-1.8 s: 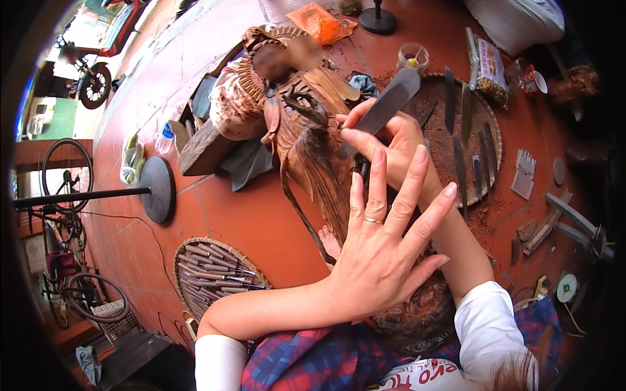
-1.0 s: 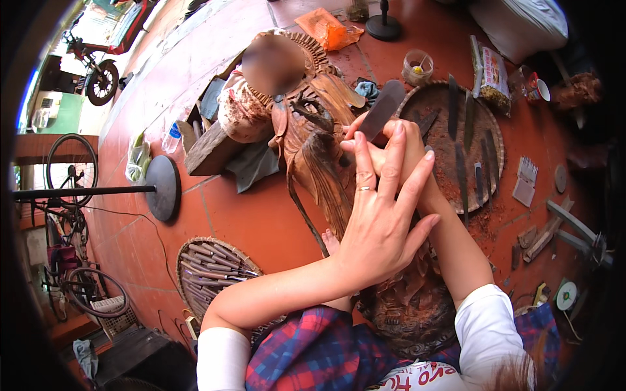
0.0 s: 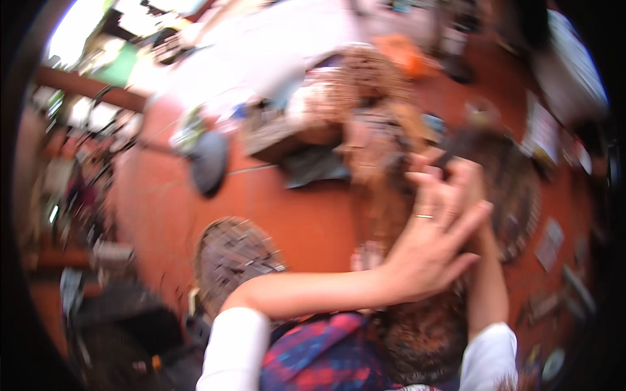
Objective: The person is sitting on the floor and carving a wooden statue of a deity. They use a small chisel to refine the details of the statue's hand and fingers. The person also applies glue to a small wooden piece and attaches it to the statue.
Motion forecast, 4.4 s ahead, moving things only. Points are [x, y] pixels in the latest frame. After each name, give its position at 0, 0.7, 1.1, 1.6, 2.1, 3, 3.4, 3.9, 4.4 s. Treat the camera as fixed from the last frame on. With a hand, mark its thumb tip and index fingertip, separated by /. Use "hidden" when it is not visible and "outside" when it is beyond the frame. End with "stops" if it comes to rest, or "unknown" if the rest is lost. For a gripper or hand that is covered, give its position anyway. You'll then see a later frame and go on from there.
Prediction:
wide dark flat carving blade: [452, 153] [467, 174] [459, 178] [457, 165] [456, 169] [459, 163] [463, 169] [461, 163] [458, 162]
left hand: [468, 254]/[486, 203] [472, 269]/[495, 219] [467, 268]/[491, 219] [473, 254]/[491, 207] [472, 252]/[488, 201] [471, 250]/[486, 201] [477, 249]/[493, 200] stops
right hand: [420, 172]/[423, 169] [448, 172]/[445, 156] [429, 175]/[430, 174] [425, 174]/[426, 172] [424, 176]/[424, 170] [425, 175]/[425, 171] [427, 174]/[428, 171] stops

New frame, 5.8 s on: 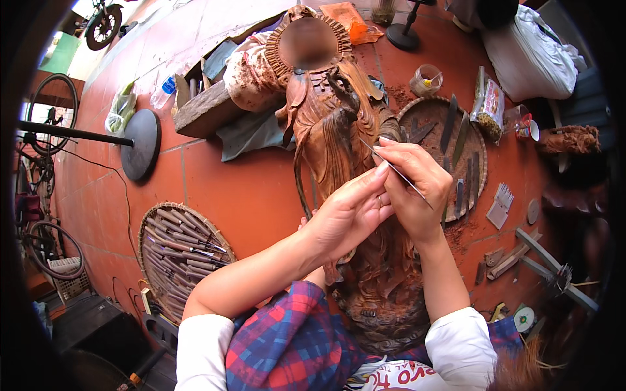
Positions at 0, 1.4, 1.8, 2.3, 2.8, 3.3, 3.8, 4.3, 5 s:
wide dark flat carving blade: [395, 172] [382, 183] [384, 182] [430, 168] [472, 205] [437, 224] [465, 197] [446, 177] [448, 189]
left hand: [376, 165]/[402, 157] [362, 158]/[392, 155] [361, 157]/[388, 154] [380, 172]/[410, 183] [272, 228]/[275, 232] [307, 260]/[306, 253] [297, 260]/[299, 250] [291, 259]/[296, 253] [293, 243]/[295, 243]
right hand: [382, 162]/[382, 147] [371, 168]/[368, 151] [367, 168]/[367, 150] [403, 159]/[405, 143] [458, 204]/[460, 203] [430, 225]/[419, 221] [459, 193]/[449, 201] [426, 193]/[438, 189] [412, 175]/[413, 172]

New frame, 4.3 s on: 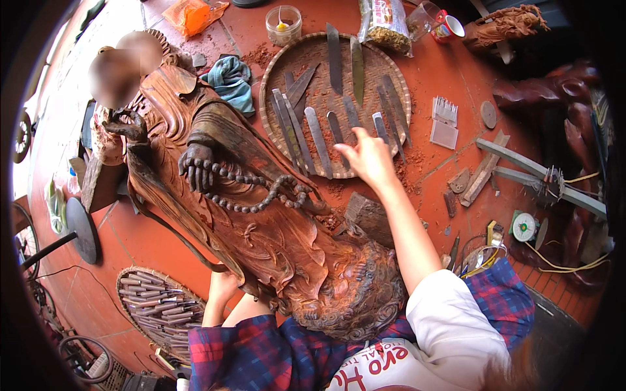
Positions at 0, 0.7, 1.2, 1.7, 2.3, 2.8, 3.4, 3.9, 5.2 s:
wide dark flat carving blade: [354, 119] [356, 134] stops
long narrow steel carving blade: [299, 135] [299, 135] [299, 135] [293, 121] [307, 128] [303, 156] [290, 271] [247, 263] [251, 280]
left hand: [237, 272]/[239, 265] [232, 257]/[235, 255] [238, 266]/[234, 264] [245, 268]/[241, 260] [247, 267]/[243, 260] [171, 253]/[166, 250] [247, 279]/[225, 232] [251, 269]/[223, 211] [257, 282]/[225, 220]
right hand: [340, 146]/[357, 135] [310, 136]/[311, 131] [300, 136]/[300, 134] [282, 141]/[294, 134] [298, 129]/[301, 133] [445, 173]/[402, 124] [266, 246]/[239, 218] [234, 236]/[241, 229] [238, 244]/[248, 245]

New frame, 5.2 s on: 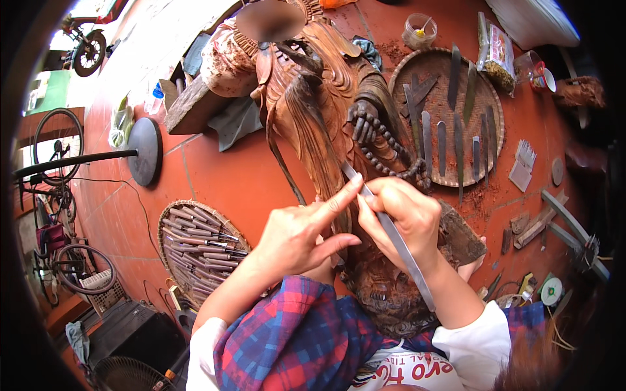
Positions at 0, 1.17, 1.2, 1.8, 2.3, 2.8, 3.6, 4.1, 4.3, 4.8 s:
long narrow steel carving blade: [392, 234] [390, 243] [390, 243] [394, 239] [409, 224] [415, 222] [416, 225] [421, 226] [417, 224] [406, 221]
right hand: [364, 204]/[378, 207] [361, 214]/[369, 216] [361, 216]/[369, 217] [360, 204]/[374, 206] [368, 193]/[377, 194] [373, 190]/[384, 192] [366, 184]/[384, 193] [368, 186]/[387, 191] [369, 187]/[388, 193] [364, 186]/[383, 193]

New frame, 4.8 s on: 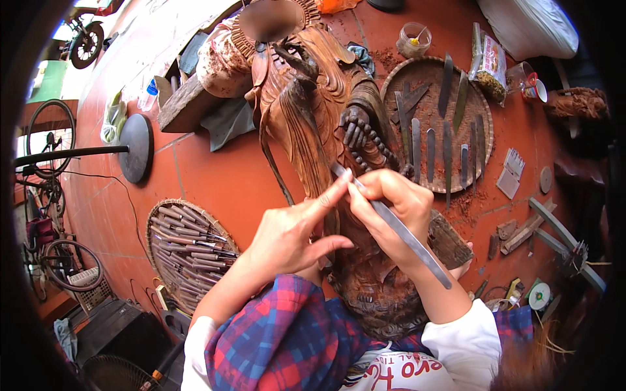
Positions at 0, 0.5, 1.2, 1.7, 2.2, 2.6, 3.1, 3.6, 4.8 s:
long narrow steel carving blade: [394, 224] [388, 228] [400, 240] [399, 239] [390, 238] [392, 247] [393, 251] [374, 219] [367, 224]
left hand: [347, 248]/[346, 173] [349, 252]/[348, 177] [347, 257]/[351, 187] [346, 255]/[354, 188] [344, 259]/[349, 191] [341, 263]/[343, 192] [342, 268]/[346, 197] [337, 241]/[337, 166] [334, 243]/[331, 168]
right hand: [353, 189]/[371, 196] [354, 195]/[368, 201] [360, 202]/[376, 212] [359, 204]/[373, 209] [355, 203]/[368, 209] [352, 206]/[369, 214] [354, 216]/[370, 221] [349, 192]/[361, 193] [344, 207]/[354, 207]

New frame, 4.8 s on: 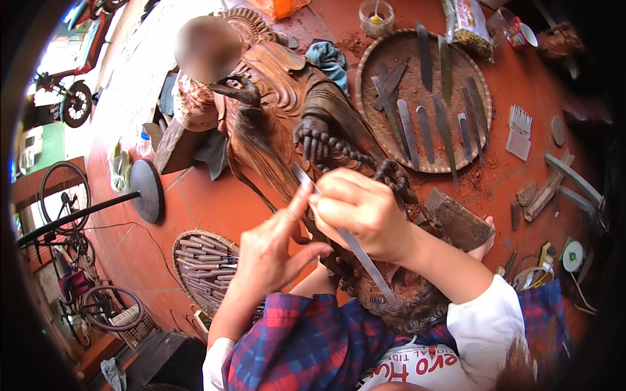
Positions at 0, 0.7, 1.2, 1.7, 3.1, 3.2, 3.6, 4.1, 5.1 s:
long narrow steel carving blade: [346, 236] [372, 243] [372, 252] [375, 247] [393, 229] [385, 223] [390, 237] [389, 245] [376, 223]
left hand: [330, 253]/[308, 182] [334, 255]/[319, 187] [339, 263]/[324, 195] [342, 265]/[327, 196] [345, 258]/[326, 185] [343, 256]/[323, 182] [343, 259]/[326, 189] [341, 264]/[329, 195] [339, 252]/[318, 179]
right hand: [319, 223]/[328, 221] [330, 220]/[338, 215] [335, 226]/[345, 225] [339, 215]/[353, 223] [336, 201]/[360, 208] [333, 199]/[355, 206] [339, 206]/[358, 214] [340, 213]/[359, 221] [329, 192]/[352, 202]

